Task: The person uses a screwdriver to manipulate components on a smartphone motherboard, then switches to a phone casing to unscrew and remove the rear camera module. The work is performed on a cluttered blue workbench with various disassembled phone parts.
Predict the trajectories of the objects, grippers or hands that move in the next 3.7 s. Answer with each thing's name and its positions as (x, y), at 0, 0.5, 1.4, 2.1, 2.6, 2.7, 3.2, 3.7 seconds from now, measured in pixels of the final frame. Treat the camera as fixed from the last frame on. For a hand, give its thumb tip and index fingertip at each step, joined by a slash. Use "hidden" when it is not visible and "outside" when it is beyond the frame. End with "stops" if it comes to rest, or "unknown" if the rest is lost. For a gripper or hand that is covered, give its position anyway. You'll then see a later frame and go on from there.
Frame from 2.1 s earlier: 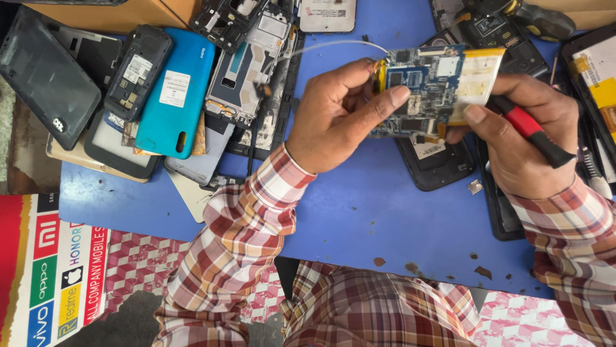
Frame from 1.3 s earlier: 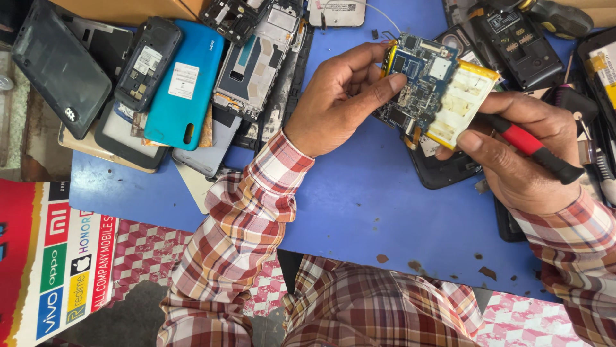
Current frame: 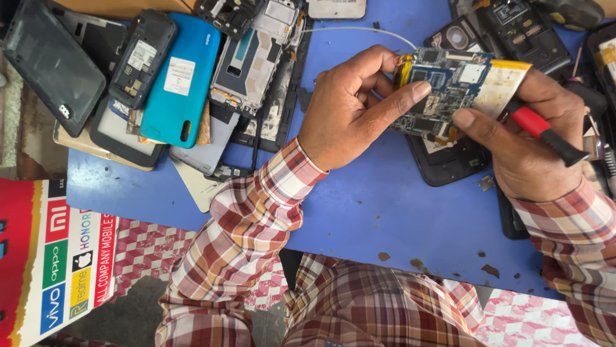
blue circuit board with attached yellow-edged battery: (450, 94) (493, 61) (491, 66) (472, 82) (464, 90) (463, 91) (489, 68) (461, 96)
red and black screwdriver: (530, 121) (574, 102) (574, 105) (558, 110) (551, 115) (551, 116) (571, 103) (555, 113)
left hand: (421, 92)/(401, 88) (410, 81)/(415, 61) (413, 97)/(416, 74) (404, 81)/(409, 76) (402, 78)/(405, 82) (402, 79)/(404, 83) (398, 72)/(383, 91) (419, 111)/(426, 92)
right hand: (463, 117)/(471, 87) (506, 80)/(513, 56) (505, 87)/(515, 62) (489, 100)/(496, 76) (480, 110)/(484, 85) (480, 109)/(486, 86) (505, 90)/(513, 56) (486, 108)/(488, 73)

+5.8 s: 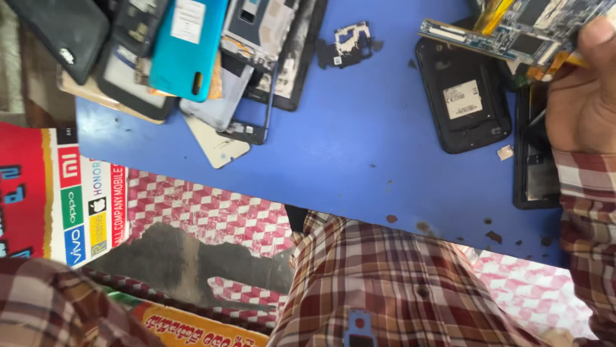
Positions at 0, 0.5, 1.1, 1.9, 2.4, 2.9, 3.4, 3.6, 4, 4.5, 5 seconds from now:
blue circuit board with attached yellow-edged battery: (544, 21) (528, 52) (530, 32) (524, 40) (446, 46) (581, 13) (531, 29) (531, 20) (500, 55) outside outside
red and black screwdriver: hidden (611, 100) outside (613, 86) (536, 80) outside outside outside (594, 83) (504, 147) (470, 134)
right hand: (573, 41)/(563, 11) (548, 78)/(564, 33) (553, 43)/outside (546, 62)/(567, 33) (482, 68)/(499, 34) (604, 44)/outside (553, 58)/(575, 5) (558, 48)/outside (523, 72)/(527, 28) (476, 133)/(459, 101) (440, 145)/(449, 123)

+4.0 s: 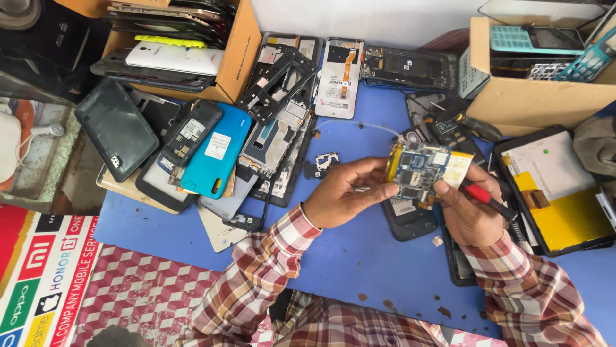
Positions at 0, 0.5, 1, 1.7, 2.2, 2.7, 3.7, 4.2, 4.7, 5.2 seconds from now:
blue circuit board with attached yellow-edged battery: (424, 173) (335, 101) (338, 108) (346, 123) (370, 152) (329, 118) (318, 152) stops
red and black screwdriver: (478, 194) (436, 230) (415, 222) (441, 208) (477, 197) (467, 200) (495, 188) (483, 189) (456, 191) (461, 187)
black backless smartphone with white label: (408, 212) (408, 212) (408, 212) (408, 212) (408, 212) (408, 212) (408, 212) (401, 224) (380, 225) (372, 223)
left hand: (393, 188)/(401, 168) (321, 130)/(328, 130) (322, 130)/(325, 128) (335, 144)/(327, 115) (365, 163)/(358, 132) (331, 136)/(312, 102) (403, 221)/(391, 175) (378, 245)/(387, 185) (344, 253)/(354, 208) (356, 250)/(353, 214)
right hand: (440, 185)/(437, 161) (418, 220)/(405, 199) (396, 229)/(401, 213) (421, 207)/(425, 196) (459, 196)/(461, 190) (447, 194)/(446, 194) (487, 165)/(478, 175) (474, 173)/(469, 182) (434, 191)/(436, 182) (441, 182)/(441, 180)

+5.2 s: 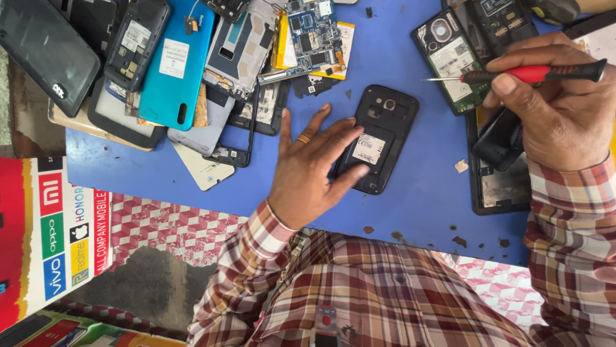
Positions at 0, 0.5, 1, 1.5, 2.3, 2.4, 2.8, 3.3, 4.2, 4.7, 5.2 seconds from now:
red and black screwdriver: (527, 74) (532, 69) (533, 60) (516, 71) (495, 83) (494, 83) (482, 91) (478, 92) (473, 96) (475, 99) (474, 102)
black backless smartphone with white label: (374, 140) (388, 136) (379, 133) (371, 134) stops
left hand: (366, 172)/(362, 127) (383, 203)/(373, 119) (352, 186)/(356, 113) (339, 182)/(347, 111) (331, 179)/(354, 115) (331, 179)/(353, 115) (346, 173)/(356, 114) (406, 169)/(402, 149) (403, 162)/(399, 153) (401, 162)/(395, 152) (398, 158)/(393, 150)
right hand: (495, 68)/(495, 65) (506, 75)/(514, 53) (509, 76)/(497, 80) (492, 83)/(486, 88) (476, 94)/(526, 27) (474, 95)/(521, 28) (467, 104)/(501, 37) (464, 101)/(493, 40) (459, 108)/(494, 48) (460, 112)/(498, 50) (456, 118)/(499, 53)

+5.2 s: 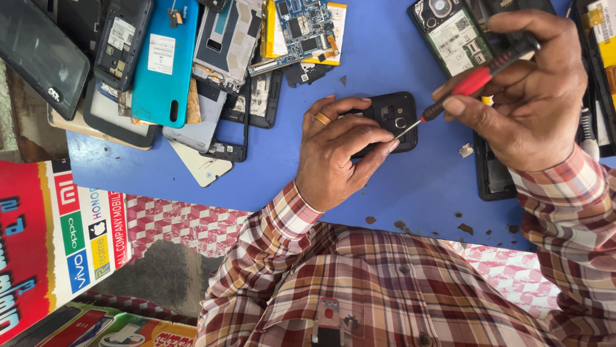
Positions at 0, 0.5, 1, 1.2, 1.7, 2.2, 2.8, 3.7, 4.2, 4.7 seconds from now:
red and black screwdriver: (473, 82) (462, 115) (486, 93) (481, 94) (472, 103) (485, 98) (485, 103) (473, 113) (469, 93) (444, 117)
left hand: (394, 146)/(388, 138) (388, 141)/(380, 136) (388, 142)/(383, 132) (388, 143)/(383, 133) (387, 140)/(381, 134) (386, 142)/(375, 137) (387, 145)/(377, 141) (384, 137)/(373, 131) (377, 131)/(371, 126) (383, 137)/(377, 128)
right hand: (454, 101)/(499, 25) (446, 125)/(504, 65) (462, 104)/(532, 32) (459, 108)/(523, 37) (453, 112)/(514, 48) (461, 108)/(528, 45) (460, 115)/(528, 52) (457, 124)/(521, 67) (451, 109)/(488, 39) (426, 127)/(451, 72)

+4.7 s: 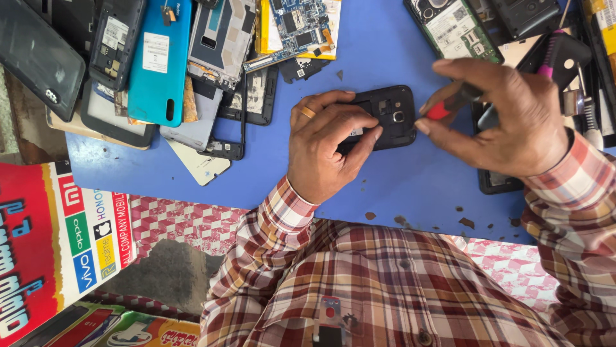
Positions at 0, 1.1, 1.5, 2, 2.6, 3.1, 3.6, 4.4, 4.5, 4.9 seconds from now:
red and black screwdriver: (441, 110) (488, 67) (484, 66) (509, 62) (515, 79) (500, 93) (489, 99) (487, 96) (484, 98) (485, 101)
left hand: (380, 132)/(373, 122) (402, 146)/(393, 127) (399, 147)/(392, 137) (375, 133)/(388, 127) (370, 129)/(391, 127) (370, 122)/(380, 150) (367, 120)/(372, 148) stops
right hand: (423, 120)/(446, 62) (469, 82)/(523, 10) (467, 79)/(516, 10) (484, 76)/(551, 1) (478, 96)/(485, 82) (469, 102)/(550, 33) (460, 107)/(535, 51) (461, 104)/(533, 54) (459, 106)/(530, 58) (462, 111)/(533, 60)

